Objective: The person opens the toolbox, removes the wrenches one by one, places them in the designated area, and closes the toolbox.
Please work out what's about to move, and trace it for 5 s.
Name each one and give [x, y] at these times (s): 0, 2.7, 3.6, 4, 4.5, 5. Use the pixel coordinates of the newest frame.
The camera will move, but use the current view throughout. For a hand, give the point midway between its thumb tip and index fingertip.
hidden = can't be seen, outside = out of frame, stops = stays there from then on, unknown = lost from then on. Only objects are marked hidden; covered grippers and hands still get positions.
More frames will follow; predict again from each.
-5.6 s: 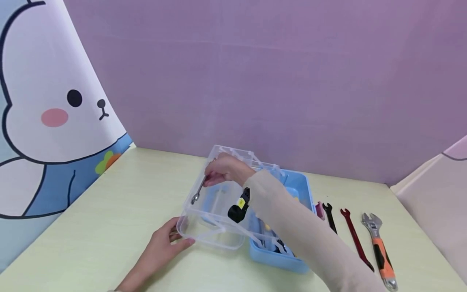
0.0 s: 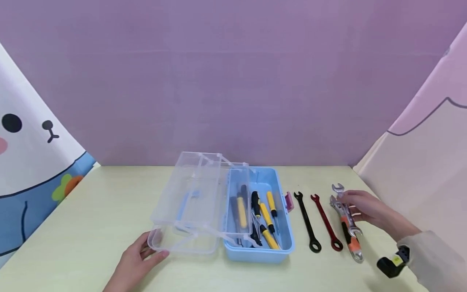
silver open-ended wrench: [347, 211] [365, 229] stops
right hand: [335, 202] [361, 224] [359, 218] [346, 205] [318, 198] [299, 196]

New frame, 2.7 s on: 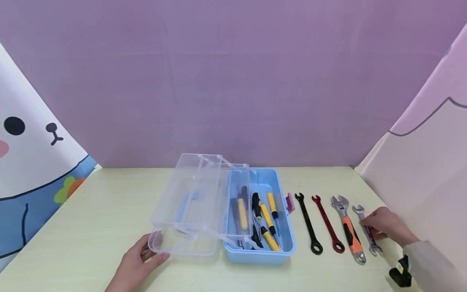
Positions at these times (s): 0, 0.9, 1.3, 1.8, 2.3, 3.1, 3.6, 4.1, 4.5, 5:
right hand: [363, 225] [361, 219] [347, 206] [319, 199] [300, 198] [285, 200] [283, 202] [285, 203] stops

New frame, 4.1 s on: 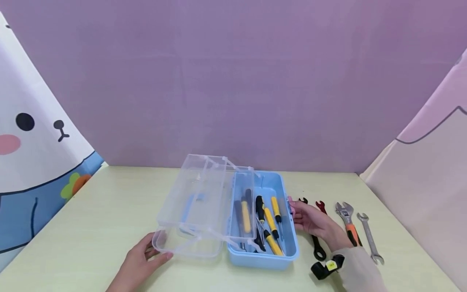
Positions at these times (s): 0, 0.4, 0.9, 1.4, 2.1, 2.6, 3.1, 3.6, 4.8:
clear toolbox lid with blue handle: [194, 213] [194, 213] [193, 210] [194, 202] [202, 190] [220, 186] [239, 191] [249, 195] [263, 206]
left hand: [167, 243] [166, 243] [165, 238] [165, 223] [191, 206] [214, 202] [240, 204] [255, 210] [280, 230]

